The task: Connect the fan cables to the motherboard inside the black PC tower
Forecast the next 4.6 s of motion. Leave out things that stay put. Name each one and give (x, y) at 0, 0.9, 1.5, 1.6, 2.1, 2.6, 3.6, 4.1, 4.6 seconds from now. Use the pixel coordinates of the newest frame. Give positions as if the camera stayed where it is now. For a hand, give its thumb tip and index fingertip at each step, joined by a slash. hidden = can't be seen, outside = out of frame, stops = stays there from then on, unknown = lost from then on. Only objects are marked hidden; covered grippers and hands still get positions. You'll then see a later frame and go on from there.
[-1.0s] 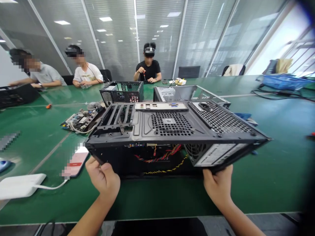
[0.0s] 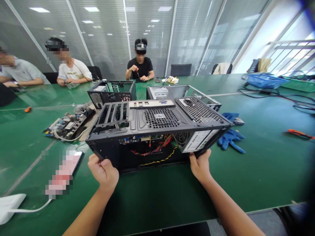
multicolored cables with black connectors: (149, 150) (149, 150) (144, 156) (143, 153) (144, 153) (149, 152) (141, 153) (142, 158) (142, 157)
left hand: (105, 157)/(104, 167) (106, 160)/(101, 152) (137, 169)/(135, 164) (137, 169)/(136, 163) (142, 170)/(141, 162) (147, 156)/(144, 146) (138, 154)/(141, 149) (141, 154)/(140, 158) (140, 154)/(139, 157)
right hand: (189, 152)/(196, 147) (189, 155)/(195, 146) (146, 161)/(145, 155) (142, 157)/(140, 152) (142, 155)/(142, 154) (154, 155)/(153, 156) (145, 156)/(143, 157) (143, 162)/(144, 160) (143, 159)/(147, 160)

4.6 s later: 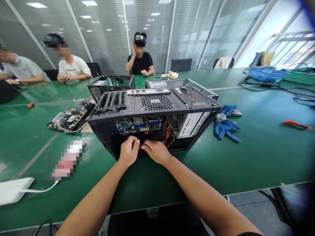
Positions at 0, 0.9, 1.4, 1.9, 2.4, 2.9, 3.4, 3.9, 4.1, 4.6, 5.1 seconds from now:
left hand: (138, 141)/(138, 144) (142, 147)/(142, 144) (143, 148)/(144, 149) (143, 147)/(145, 145) (141, 149)/(142, 150) (139, 149)/(143, 147) (141, 150)/(144, 149) (142, 150)/(144, 149) (141, 148)/(142, 149) (141, 143)/(140, 148) (142, 145)/(141, 150)

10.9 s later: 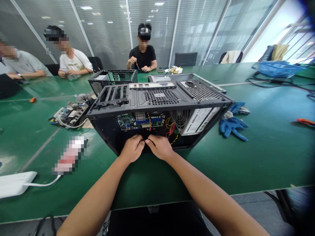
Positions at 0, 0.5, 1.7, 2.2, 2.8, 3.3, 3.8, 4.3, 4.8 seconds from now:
black PC tower: (157, 114) (158, 112) (156, 109) (155, 106) stops
multicolored cables with black connectors: (145, 140) (145, 138) (143, 131) (143, 128) (144, 128) (144, 131) (142, 130) stops
left hand: (143, 141)/(142, 145) (142, 138)/(142, 142) (141, 131)/(142, 135) (141, 127)/(141, 132) (140, 127)/(140, 132) (142, 131)/(142, 135) (141, 130)/(141, 134) (138, 129)/(139, 133) (138, 129)/(139, 133)
right hand: (147, 140)/(149, 144) (146, 138)/(148, 140) (145, 131)/(146, 133) (145, 128)/(146, 130) (144, 127)/(146, 130) (146, 130)/(149, 136) (144, 129)/(145, 132) (143, 128)/(141, 128) (141, 130)/(142, 129)

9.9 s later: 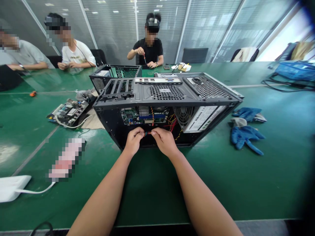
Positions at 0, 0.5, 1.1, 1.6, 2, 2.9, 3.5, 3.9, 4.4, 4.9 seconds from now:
left hand: (143, 134)/(142, 137) (142, 133)/(142, 136) (143, 130)/(142, 130) (145, 129)/(143, 136) (145, 126)/(145, 133) (143, 126)/(143, 129) (142, 126)/(142, 129) (141, 125)/(142, 128) (143, 127)/(142, 130) (143, 127)/(142, 128)

